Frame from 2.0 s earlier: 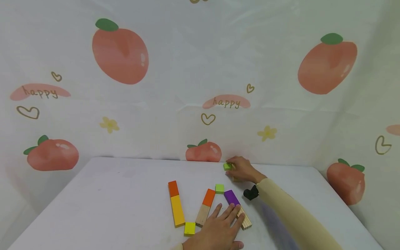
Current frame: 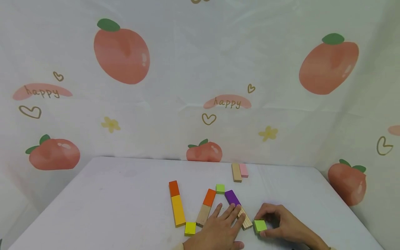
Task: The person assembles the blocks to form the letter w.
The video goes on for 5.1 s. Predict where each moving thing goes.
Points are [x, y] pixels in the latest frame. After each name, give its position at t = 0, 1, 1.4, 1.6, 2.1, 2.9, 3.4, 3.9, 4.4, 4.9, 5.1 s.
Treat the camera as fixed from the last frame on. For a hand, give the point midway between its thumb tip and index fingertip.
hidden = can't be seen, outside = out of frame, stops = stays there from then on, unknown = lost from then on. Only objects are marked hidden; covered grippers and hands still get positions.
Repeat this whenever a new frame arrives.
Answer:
right hand: [257, 228] [255, 234] [255, 234] [256, 230] [261, 213] [261, 212] [258, 209] [241, 178] [234, 174] stops

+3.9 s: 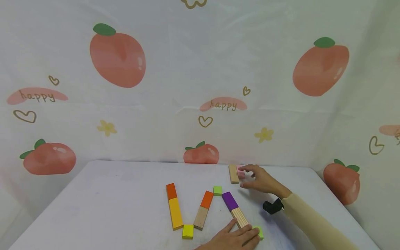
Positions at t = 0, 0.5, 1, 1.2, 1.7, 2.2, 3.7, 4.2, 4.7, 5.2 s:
long plain wooden block: [234, 174] [233, 174] [235, 176] [234, 176] [245, 175] [263, 195] [265, 215] stops
right hand: [238, 179] [231, 175] [231, 179] [231, 178] [241, 176] [257, 193] [259, 211] [259, 211] [260, 207] [261, 203]

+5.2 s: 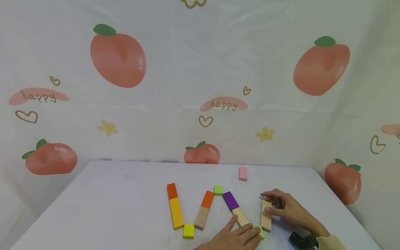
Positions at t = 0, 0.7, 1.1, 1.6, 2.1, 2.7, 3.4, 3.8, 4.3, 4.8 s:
pink block: [243, 174] [243, 174] [243, 174] [243, 174] [243, 174] [243, 173] [256, 176] [268, 186] [269, 192] [267, 193]
left hand: outside [267, 247] [272, 243] stops
right hand: [261, 203] [264, 198] [265, 197] [263, 197] [254, 182] [243, 175] [254, 179] [267, 188] [269, 193] [267, 195]

